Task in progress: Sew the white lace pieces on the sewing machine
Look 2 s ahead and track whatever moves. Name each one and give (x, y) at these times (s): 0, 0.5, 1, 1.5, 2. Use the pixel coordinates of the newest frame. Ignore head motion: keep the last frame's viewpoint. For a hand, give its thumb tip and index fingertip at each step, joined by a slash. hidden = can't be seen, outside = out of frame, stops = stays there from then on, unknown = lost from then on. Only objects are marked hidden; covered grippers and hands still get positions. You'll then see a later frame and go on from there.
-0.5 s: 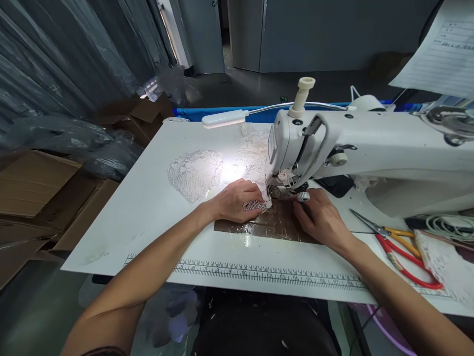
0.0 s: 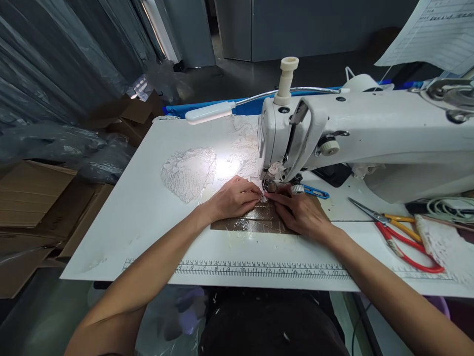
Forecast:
white lace piece: (258, 193) (257, 192) (257, 188) (253, 183) (252, 176)

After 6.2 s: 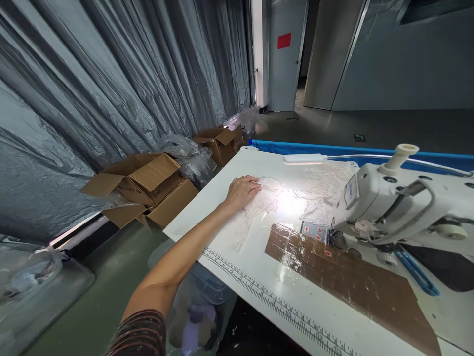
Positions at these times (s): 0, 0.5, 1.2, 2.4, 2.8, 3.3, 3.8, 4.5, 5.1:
white lace piece: (261, 197) (328, 289) (318, 302) (312, 258) (316, 255) stops
left hand: (259, 189)/(261, 190) (326, 273)/(337, 277) (326, 279)/(310, 277) (323, 250)/(327, 246) (322, 258)/(324, 258) stops

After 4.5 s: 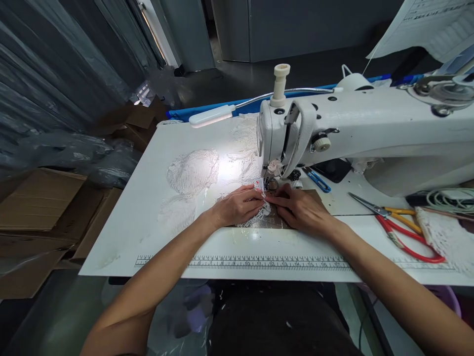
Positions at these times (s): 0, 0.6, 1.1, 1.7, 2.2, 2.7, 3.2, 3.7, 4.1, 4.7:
white lace piece: (258, 207) (256, 208) (255, 206) (256, 200) (256, 199) (256, 195) (257, 195) (256, 193) stops
left hand: (262, 208)/(265, 208) (262, 208)/(264, 207) (261, 206)/(262, 197) (263, 201)/(263, 192) (261, 199)/(265, 193) (262, 199)/(265, 193) (261, 200)/(265, 194) (261, 198)/(265, 191) (263, 193)/(261, 190) (253, 184)/(253, 181)
right hand: (279, 207)/(266, 200) (279, 214)/(264, 208) (277, 217)/(264, 209) (276, 213)/(264, 205) (276, 212)/(264, 205) (276, 212)/(263, 206) (275, 211)/(263, 204) (274, 209)/(264, 202) (275, 205)/(263, 196) (291, 190)/(289, 188)

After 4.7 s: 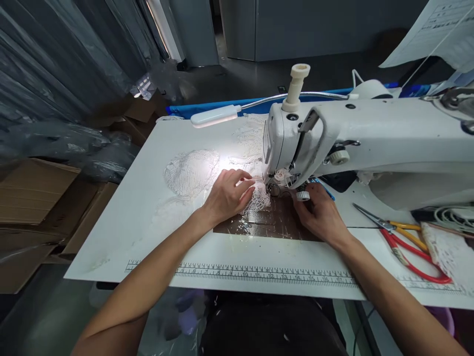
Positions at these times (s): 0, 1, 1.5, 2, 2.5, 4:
white lace piece: (257, 196) (260, 197) (259, 195) (258, 191) (257, 188) (248, 175)
left hand: (255, 190)/(255, 187) (263, 204)/(266, 202) (261, 204)/(264, 204) (261, 203)/(261, 206) (260, 208)/(264, 208) (262, 205)/(264, 196)
right hand: (295, 198)/(293, 196) (280, 211)/(267, 199) (282, 212)/(268, 201) (282, 213)/(268, 201) (279, 215)/(266, 206) unknown

